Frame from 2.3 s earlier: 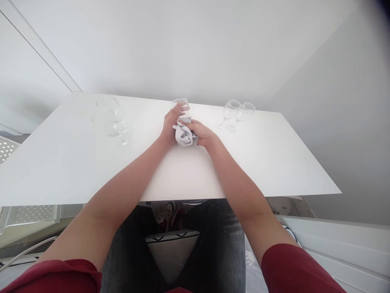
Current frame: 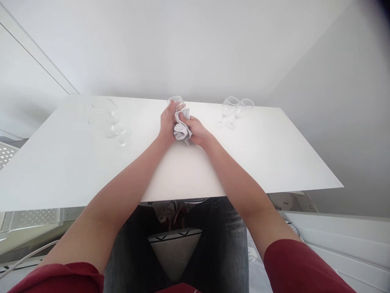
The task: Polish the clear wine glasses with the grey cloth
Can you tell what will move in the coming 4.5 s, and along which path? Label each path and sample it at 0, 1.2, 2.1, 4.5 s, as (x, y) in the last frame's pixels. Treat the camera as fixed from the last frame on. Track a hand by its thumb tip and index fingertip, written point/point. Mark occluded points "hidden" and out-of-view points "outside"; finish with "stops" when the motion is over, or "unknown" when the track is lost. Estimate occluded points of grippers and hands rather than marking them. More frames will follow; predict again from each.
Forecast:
grey cloth: (182, 128) (190, 117) (195, 117) (184, 119)
clear wine glass: (177, 108) (170, 107) (178, 106) (162, 111)
left hand: (170, 97)/(181, 105) (162, 100)/(166, 96) (174, 98)/(175, 91) (147, 102)/(164, 107)
right hand: (174, 112)/(175, 123) (200, 104)/(194, 108) (199, 107)/(197, 110) (186, 107)/(190, 117)

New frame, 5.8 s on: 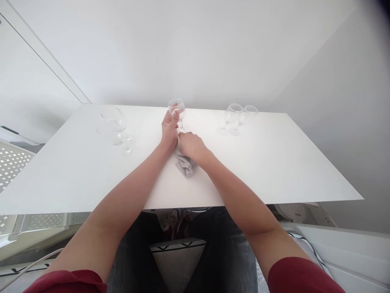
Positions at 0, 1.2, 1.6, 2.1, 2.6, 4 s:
grey cloth: (185, 164) (216, 179) (233, 172) (194, 164) (179, 151) (179, 153)
clear wine glass: (177, 114) (229, 129) (242, 126) stops
left hand: (177, 108)/(179, 106) (177, 111)/(188, 119) (179, 111)/(186, 132) (191, 121)/(190, 128) (178, 121)/(180, 119) (181, 132)/(181, 120)
right hand: (183, 147)/(180, 143) (219, 158)/(222, 145) (237, 152)/(236, 143) (197, 145)/(199, 134) (182, 129)/(178, 121) (183, 132)/(179, 124)

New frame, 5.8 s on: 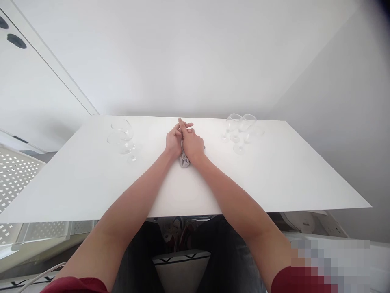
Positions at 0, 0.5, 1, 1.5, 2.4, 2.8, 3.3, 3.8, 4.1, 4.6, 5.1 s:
grey cloth: (185, 160) (170, 175) (188, 146) (191, 146) (198, 122) (191, 126) (193, 130) (193, 128) (196, 124) (192, 128) (193, 129)
clear wine glass: (121, 144) (121, 147) (196, 111) (192, 119) (177, 126) (179, 125) stops
left hand: (183, 133)/(182, 126) (175, 127)/(175, 127) (187, 128)/(184, 119) (179, 118)/(188, 125) (174, 118)/(173, 122) (179, 119)/(180, 124) (182, 119)/(183, 121) (184, 120)/(185, 123) (180, 119)/(181, 123) (179, 119)/(180, 124) (179, 119)/(181, 126)
right hand: (186, 135)/(182, 122) (128, 154)/(120, 144) (194, 119)/(194, 121) (193, 125)/(197, 129) (202, 123)/(208, 131) (189, 130)/(193, 120) (198, 124)/(195, 122) (200, 121)/(193, 119) (190, 126)/(188, 118) (195, 121)/(190, 121) (201, 120)/(193, 118)

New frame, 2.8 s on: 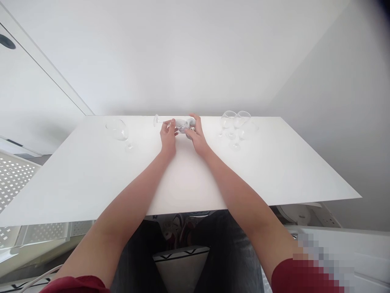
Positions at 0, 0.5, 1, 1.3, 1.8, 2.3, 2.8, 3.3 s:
grey cloth: (186, 125) (188, 128) (188, 126) (191, 122) (187, 127) (188, 127) (190, 123) (201, 122)
clear wine glass: (174, 124) (177, 124) (178, 124) (177, 124) (176, 127) (176, 126) (178, 125) (190, 122)
left hand: (174, 118)/(175, 123) (176, 118)/(178, 120) (179, 119)/(179, 121) (175, 117)/(176, 121) (173, 117)/(175, 123) (173, 117)/(176, 125) (177, 118)/(179, 125) (190, 128)/(189, 119)
right hand: (184, 128)/(188, 118) (192, 122)/(190, 120) (194, 119)/(188, 117) (184, 124)/(183, 117) (190, 119)/(184, 119) (195, 118)/(187, 116) (190, 121)/(188, 114) (202, 118)/(203, 116)

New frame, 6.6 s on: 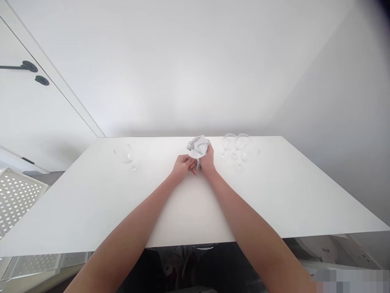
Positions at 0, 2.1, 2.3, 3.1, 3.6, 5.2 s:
grey cloth: (198, 147) hidden (202, 155) (201, 153) (196, 151) (190, 161)
clear wine glass: (196, 156) (196, 158) (196, 154) (196, 152) (189, 143) (181, 146)
left hand: (198, 158)/(192, 165) (196, 165)/(192, 170) (197, 156)/(194, 166) (197, 158)/(191, 167) (192, 150)/(192, 158) (170, 138)/(186, 144)

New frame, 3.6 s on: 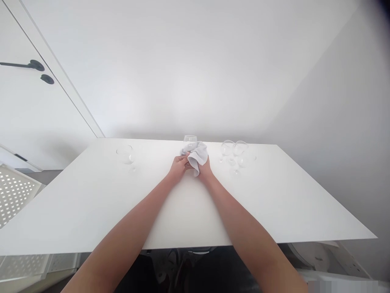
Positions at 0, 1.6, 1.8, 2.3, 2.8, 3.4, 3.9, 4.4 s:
grey cloth: (196, 155) (190, 165) (200, 154) (188, 165) (200, 153) (197, 160) (199, 161) (195, 152)
clear wine glass: (190, 147) (182, 150) (178, 150) (181, 149) (176, 147) (183, 149) (185, 151) (175, 147)
left hand: (193, 154)/(193, 162) (172, 142)/(187, 148) (167, 142)/(184, 147) (176, 144)/(188, 147) (173, 143)/(179, 141) (184, 148)/(186, 143) (186, 153)/(190, 145) (176, 144)/(177, 139)
right hand: (189, 154)/(193, 155) (185, 156)/(187, 160) (193, 153)/(196, 151) (184, 161)/(188, 161) (201, 153)/(201, 151) (194, 151)/(196, 155) (196, 150)/(198, 156) (195, 155)/(192, 150)

